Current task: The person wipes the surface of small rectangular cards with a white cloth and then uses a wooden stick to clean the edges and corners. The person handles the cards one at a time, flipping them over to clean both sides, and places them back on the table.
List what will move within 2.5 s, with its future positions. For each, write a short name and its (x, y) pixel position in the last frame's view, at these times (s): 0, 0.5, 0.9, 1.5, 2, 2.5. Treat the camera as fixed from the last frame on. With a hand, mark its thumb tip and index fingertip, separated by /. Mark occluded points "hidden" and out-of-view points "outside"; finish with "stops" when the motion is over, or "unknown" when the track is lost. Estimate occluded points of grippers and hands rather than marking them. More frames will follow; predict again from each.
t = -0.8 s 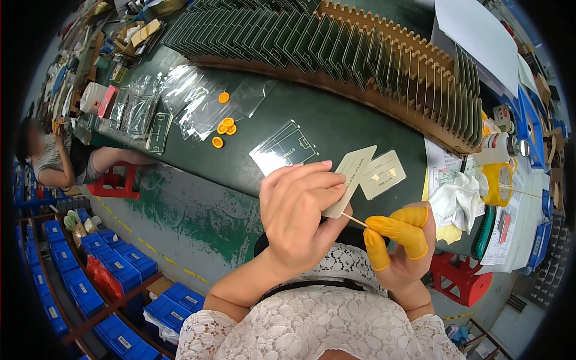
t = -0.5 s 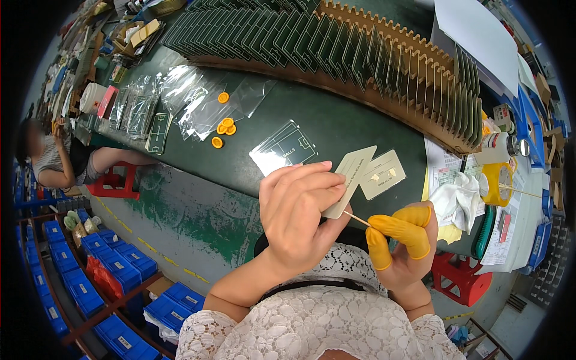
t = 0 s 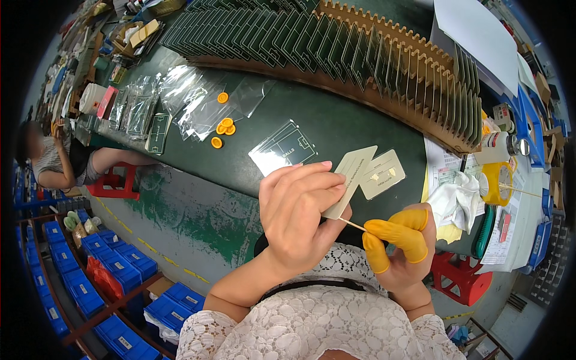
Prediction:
green and cream soccer-pitch card: (349, 180) (349, 181) (349, 181) (349, 183) (344, 182) (338, 184)
thin wooden stick: (356, 225) (358, 221) (355, 225) (354, 224) (360, 213) (402, 192)
right hand: (360, 237)/(371, 222) (360, 235)/(371, 220) (359, 235)/(370, 221) (360, 233)/(371, 218) (364, 225)/(379, 211) (396, 204)/(409, 191)

